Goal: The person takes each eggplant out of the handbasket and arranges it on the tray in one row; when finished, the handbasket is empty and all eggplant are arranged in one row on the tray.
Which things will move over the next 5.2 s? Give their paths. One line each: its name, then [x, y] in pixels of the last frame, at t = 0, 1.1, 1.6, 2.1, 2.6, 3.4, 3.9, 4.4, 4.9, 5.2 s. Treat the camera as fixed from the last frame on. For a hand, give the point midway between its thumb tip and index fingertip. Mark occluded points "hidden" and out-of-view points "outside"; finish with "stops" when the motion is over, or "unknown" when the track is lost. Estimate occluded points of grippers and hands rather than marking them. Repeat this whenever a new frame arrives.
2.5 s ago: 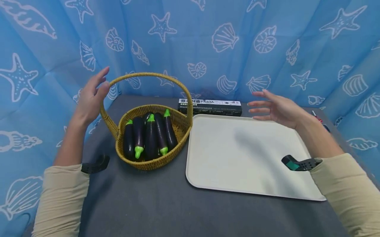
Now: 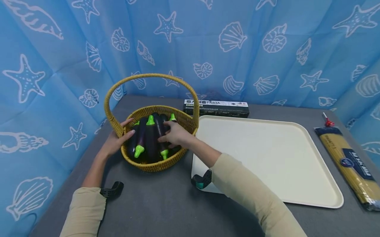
slim purple eggplant with green stem: [161, 136] [195, 143] [213, 145] [204, 142] [200, 145] stops
right hand: [165, 130] [202, 138] [220, 141] [211, 138] [207, 139] [213, 132] [210, 128] [186, 122] [177, 116] [178, 114]

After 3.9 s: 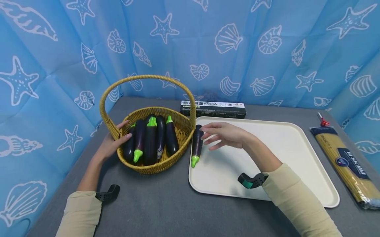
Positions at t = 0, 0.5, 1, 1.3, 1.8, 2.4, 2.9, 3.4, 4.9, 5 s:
short dark eggplant with green stem: [171, 136] [171, 136] [171, 136] [171, 136] [171, 137] [170, 140] [169, 139] [166, 129] [210, 144] [210, 143]
right hand: [206, 129] [182, 124] [173, 118] [175, 116] [173, 122] [170, 134] [171, 134] [170, 120] [214, 135] [215, 135]

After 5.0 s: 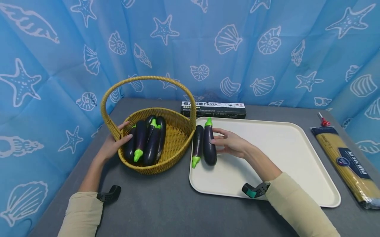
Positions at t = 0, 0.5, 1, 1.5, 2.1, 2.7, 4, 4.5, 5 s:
right hand: [215, 135] [213, 136] [214, 138] [214, 137] [214, 139] [216, 138] [218, 134] [213, 127] [188, 130]

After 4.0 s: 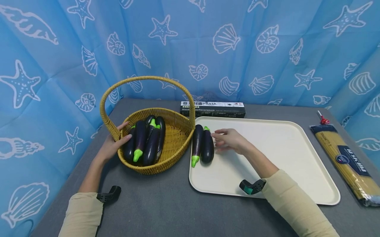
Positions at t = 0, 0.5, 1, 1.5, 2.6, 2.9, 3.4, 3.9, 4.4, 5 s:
plump dark eggplant with green stem: [152, 145] [152, 145] [152, 145] [152, 145] [148, 143] [151, 141] [161, 137] [181, 140] [201, 149] [218, 146]
right hand: [217, 134] [212, 126] [187, 129] [166, 133] [152, 140] [156, 135] [168, 129] [187, 132] [207, 140] [224, 139]

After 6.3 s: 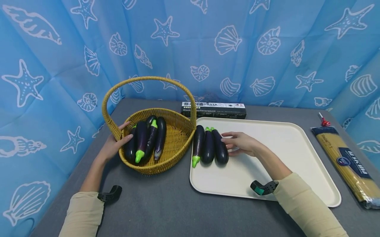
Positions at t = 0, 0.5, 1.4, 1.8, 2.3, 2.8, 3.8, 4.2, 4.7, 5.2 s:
long purple eggplant with pale tip: [160, 138] [160, 138] [160, 138] [160, 138] [160, 138] [160, 138] [163, 132] [169, 135] [187, 149] [216, 148]
right hand: [226, 137] [230, 126] [189, 125] [174, 126] [168, 128] [165, 130] [169, 125] [174, 127] [192, 140] [220, 140]

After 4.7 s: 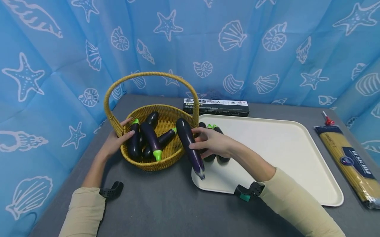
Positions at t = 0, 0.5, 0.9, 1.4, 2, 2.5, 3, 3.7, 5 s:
long purple eggplant with pale tip: [190, 147] [219, 146] [232, 140] [233, 139] [233, 140] [237, 141] stops
right hand: [194, 137] [223, 138] [237, 133] [238, 133] [237, 134] [239, 133] [248, 125] [227, 122] [167, 129]

